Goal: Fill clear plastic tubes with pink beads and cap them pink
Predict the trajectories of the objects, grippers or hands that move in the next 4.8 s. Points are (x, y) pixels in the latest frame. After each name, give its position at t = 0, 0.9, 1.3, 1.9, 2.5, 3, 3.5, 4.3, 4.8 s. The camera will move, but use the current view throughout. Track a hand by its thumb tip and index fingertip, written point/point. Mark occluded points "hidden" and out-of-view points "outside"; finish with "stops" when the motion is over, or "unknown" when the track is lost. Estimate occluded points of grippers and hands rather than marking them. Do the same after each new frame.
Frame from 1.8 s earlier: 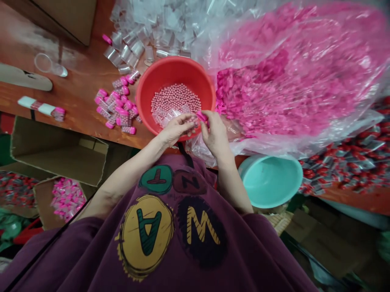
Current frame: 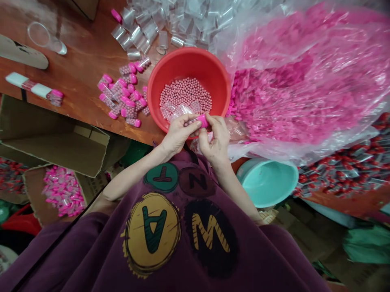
clear plastic tube filled with pink beads: (196, 124) (182, 124) (163, 110) (131, 87) stops
pink plastic cap: (203, 121) (184, 119) (165, 103) (133, 78) stops
clear plastic tube: hidden hidden hidden (194, 104) (181, 92) (190, 102) (199, 114) (196, 128) (173, 120)
left hand: (205, 120)/(202, 118) (189, 116)/(188, 116) unknown
right hand: (204, 128)/(201, 113) (173, 130)/(181, 111) (200, 105)/(202, 102) (195, 104)/(196, 104) (198, 111)/(197, 109) (234, 136)/(231, 133) (214, 130)/(211, 127) (200, 131)/(202, 119) (212, 124)/(212, 123)

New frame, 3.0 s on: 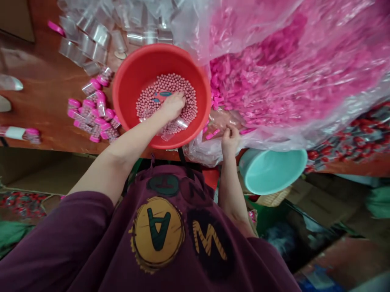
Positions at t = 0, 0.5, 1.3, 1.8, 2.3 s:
clear plastic tube: (168, 105) (180, 117) (178, 137) (152, 133) (164, 137)
left hand: (179, 104)/(184, 102) (187, 117)/(192, 108) (183, 132)/(184, 132) (156, 125)/(156, 127) (169, 137)/(172, 127)
right hand: (227, 128)/(224, 124) (205, 125)/(202, 121) (182, 141)/(182, 126) (198, 123)/(199, 121) (214, 131)/(222, 120)

